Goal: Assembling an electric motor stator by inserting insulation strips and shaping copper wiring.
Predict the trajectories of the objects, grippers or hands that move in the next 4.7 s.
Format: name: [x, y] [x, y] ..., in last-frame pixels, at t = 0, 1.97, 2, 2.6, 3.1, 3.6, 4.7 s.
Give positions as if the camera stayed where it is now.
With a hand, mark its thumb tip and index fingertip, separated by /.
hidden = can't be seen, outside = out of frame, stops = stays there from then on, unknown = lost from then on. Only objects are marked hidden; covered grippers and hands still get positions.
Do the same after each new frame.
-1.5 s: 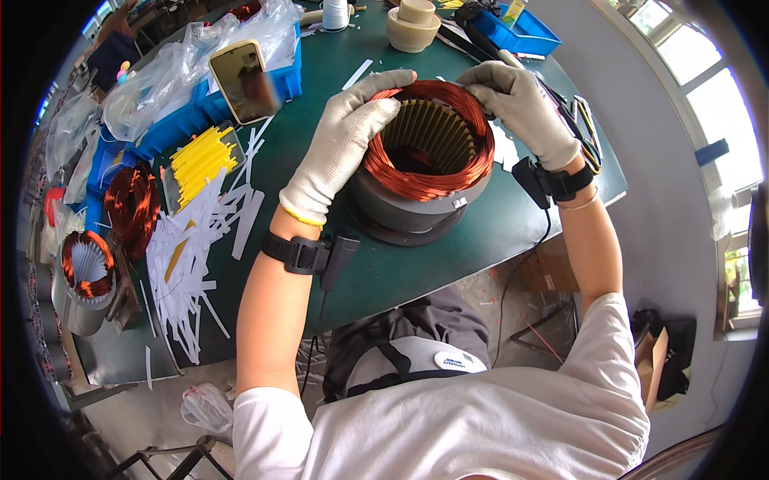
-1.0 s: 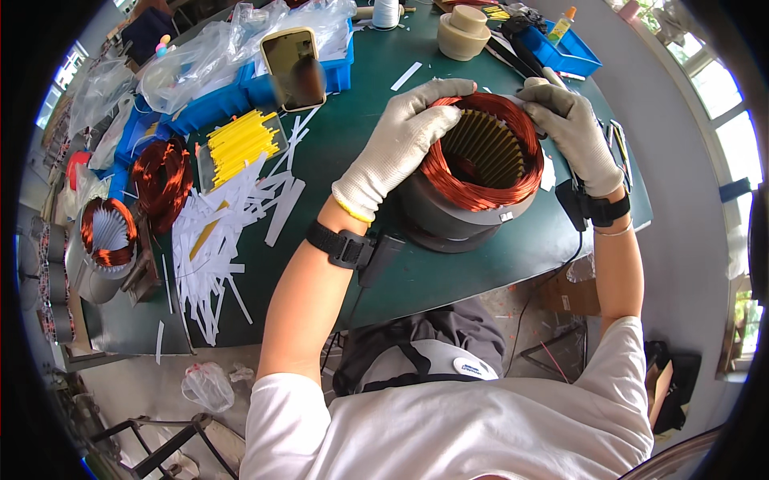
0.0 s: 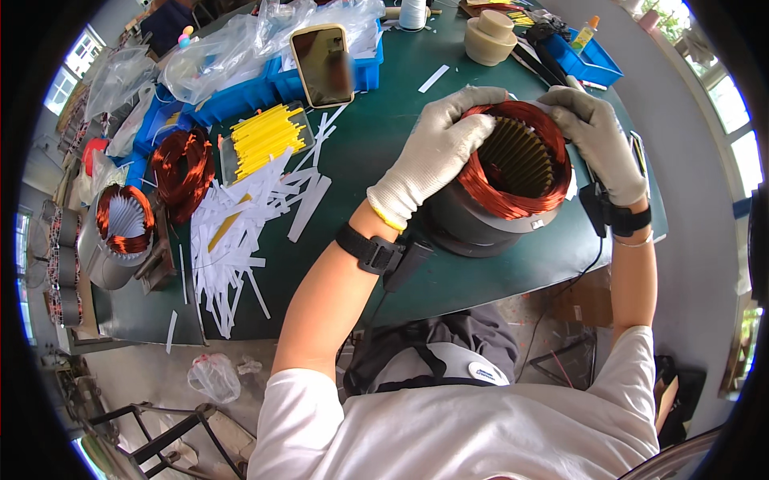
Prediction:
grey motor stator with copper windings and yellow slot wedges: [502, 172] [507, 187] [507, 187] [509, 187] [508, 186] [508, 176] [497, 171]
left hand: [490, 120]/[507, 100] [508, 130]/[511, 101] [508, 130]/[511, 101] [510, 131]/[515, 101] [508, 129]/[512, 99] [492, 119]/[507, 107] [475, 107]/[488, 90]
right hand: [555, 106]/[542, 101] [582, 119]/[571, 115] [581, 120]/[570, 115] [581, 120]/[572, 116] [580, 120]/[571, 115] [563, 118]/[553, 113] [523, 93]/[517, 92]

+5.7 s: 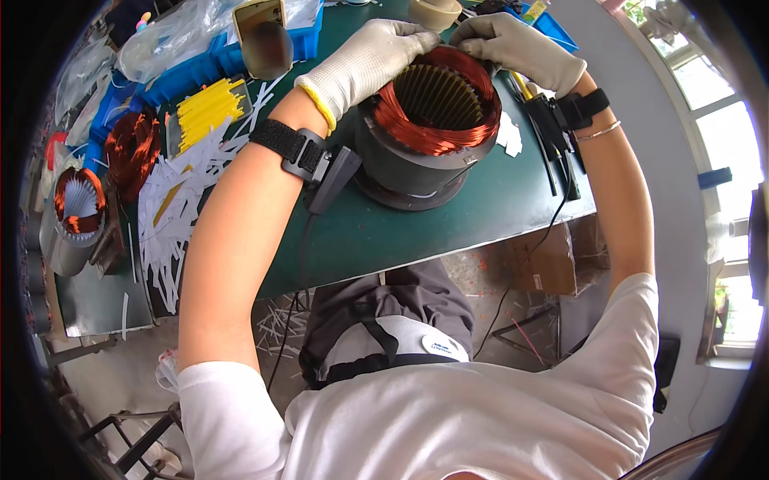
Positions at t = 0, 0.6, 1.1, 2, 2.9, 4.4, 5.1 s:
grey motor stator with copper windings and yellow slot wedges: [427, 124] [431, 125] [430, 123] [446, 108] [435, 116] [420, 119] [420, 116]
white insulation paper piece: hidden hidden hidden hidden [510, 142] [334, 73] [361, 52]
left hand: [439, 39]/[431, 43] [432, 38]/[422, 42] [438, 39]/[428, 47] [487, 156]/[461, 136] [468, 112]/[431, 125] [347, 53]/[335, 66] [380, 36]/[369, 46]
right hand: [460, 48]/[451, 43] [468, 44]/[453, 38] [458, 43]/[446, 39] [503, 152]/[504, 131] [516, 133]/[518, 123] [441, 60]/[416, 42] [448, 66]/[425, 44]

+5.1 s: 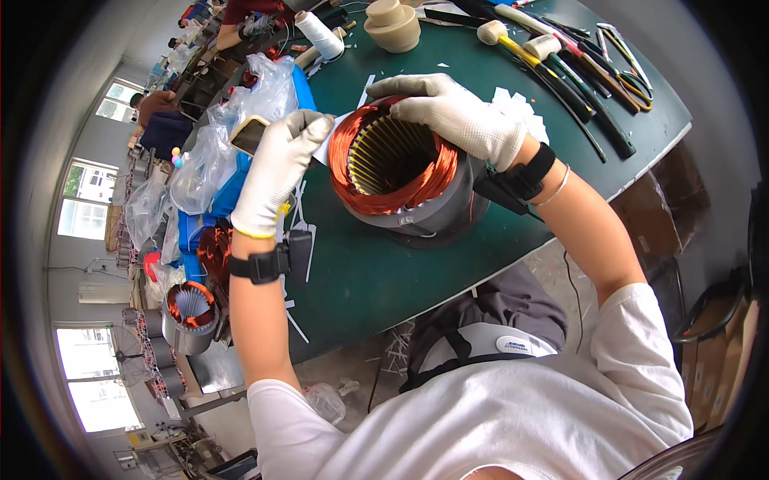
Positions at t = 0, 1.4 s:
left hand: [329, 119]/[333, 127] [355, 112]/[354, 117]
right hand: [396, 111]/[370, 97] [411, 101]/[384, 89]

